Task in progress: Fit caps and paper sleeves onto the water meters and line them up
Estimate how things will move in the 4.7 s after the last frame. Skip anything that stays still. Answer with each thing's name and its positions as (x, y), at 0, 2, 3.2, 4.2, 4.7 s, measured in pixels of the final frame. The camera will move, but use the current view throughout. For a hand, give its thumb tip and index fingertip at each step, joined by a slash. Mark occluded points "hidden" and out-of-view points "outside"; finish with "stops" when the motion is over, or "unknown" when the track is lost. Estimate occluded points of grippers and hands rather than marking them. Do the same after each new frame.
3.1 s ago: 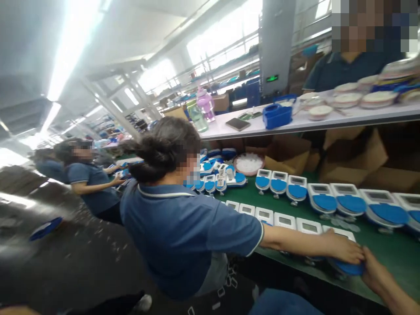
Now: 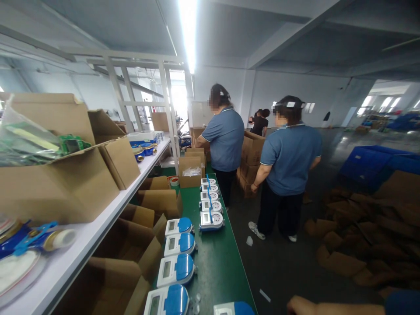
blue and white water meter: (234, 310) (234, 310) hidden (252, 253) (252, 264)
small translucent plastic cap: hidden hidden hidden (237, 235) (242, 257)

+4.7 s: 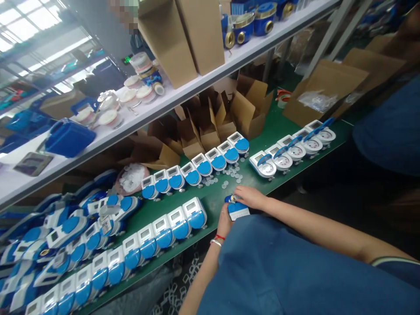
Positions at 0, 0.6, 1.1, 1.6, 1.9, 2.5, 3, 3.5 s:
blue and white water meter: (238, 208) (240, 210) (240, 211) (231, 204) (241, 203) (252, 187) stops
blue and white water meter: (195, 214) (195, 214) (195, 214) (195, 214) (195, 214) (201, 209) (208, 207) (224, 212)
small translucent plastic cap: hidden hidden hidden hidden hidden hidden (222, 190) (215, 201)
left hand: (239, 219)/(231, 204) (240, 219)/(233, 204) (239, 218)/(231, 202) (233, 211)/(223, 199) (222, 203)/(214, 194) (198, 198)/(188, 193) (207, 203)/(198, 200) (226, 221)/(214, 207)
right hand: (237, 200)/(235, 198) (231, 195)/(238, 196) (227, 191)/(228, 200) (233, 201)/(231, 189) (237, 200)/(241, 191) (222, 188)/(219, 188) (224, 191)/(223, 189) (219, 203)/(214, 201)

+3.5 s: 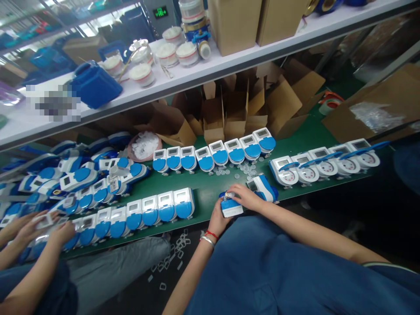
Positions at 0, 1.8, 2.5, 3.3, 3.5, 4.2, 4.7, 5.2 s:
blue and white water meter: (231, 206) (235, 203) (235, 192) stops
blue and white water meter: (184, 203) (184, 203) (183, 204) (193, 201) (199, 200) (206, 216) (208, 217) (209, 216)
left hand: (234, 216)/(224, 199) (241, 212)/(232, 197) (185, 196)/(181, 188) (189, 191)/(185, 190) (192, 197)/(188, 190) (205, 230)/(195, 216) (207, 230)/(196, 214) (208, 229)/(198, 214)
right hand: (233, 197)/(227, 194) (233, 178)/(229, 185) (230, 187)/(240, 181) (219, 174)/(221, 174) (218, 175)/(220, 172) (203, 209)/(197, 203) (198, 210)/(199, 207) (196, 209)/(200, 205)

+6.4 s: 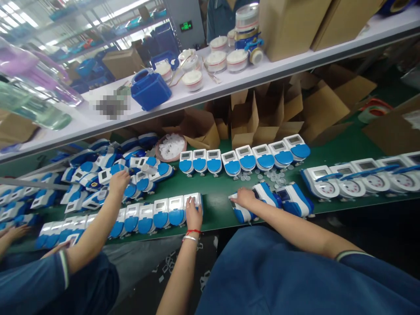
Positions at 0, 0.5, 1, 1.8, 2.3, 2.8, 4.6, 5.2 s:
blue and white water meter: (194, 208) (201, 206) (208, 209) (220, 215) (221, 214) (219, 212) (217, 198) (217, 198)
blue and white water meter: (176, 211) (176, 211) (176, 211) (176, 211) (176, 211) (176, 211) (189, 205) (186, 213)
small translucent plastic cap: hidden hidden (230, 185) (212, 206) hidden hidden hidden hidden
left hand: (200, 205)/(196, 197) (200, 196)/(193, 187) unknown
right hand: (231, 198)/(241, 194) (240, 178)/(239, 178) (229, 183)/(232, 177) (214, 208)/(211, 206) (212, 205)/(220, 201) (213, 204)/(217, 201) (241, 182)/(243, 182) (176, 206)/(178, 201)

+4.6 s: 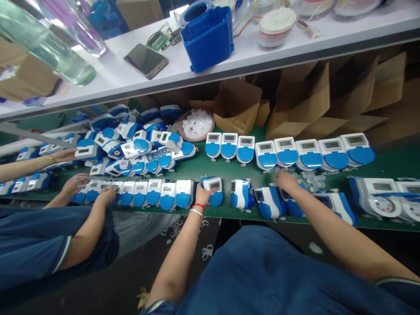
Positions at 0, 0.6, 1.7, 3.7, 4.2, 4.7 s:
blue and white water meter: (212, 191) (209, 199) (216, 196) (220, 173) stops
small translucent plastic cap: hidden hidden hidden hidden (279, 173) (189, 192)
left hand: (215, 189)/(205, 184) (204, 210)/(200, 196) (202, 205)/(203, 190) unknown
right hand: (278, 178)/(278, 179) (208, 194)/(209, 188) (203, 186)/(210, 185) (292, 166)/(291, 169) (275, 176)/(274, 170) (186, 195)/(189, 188)

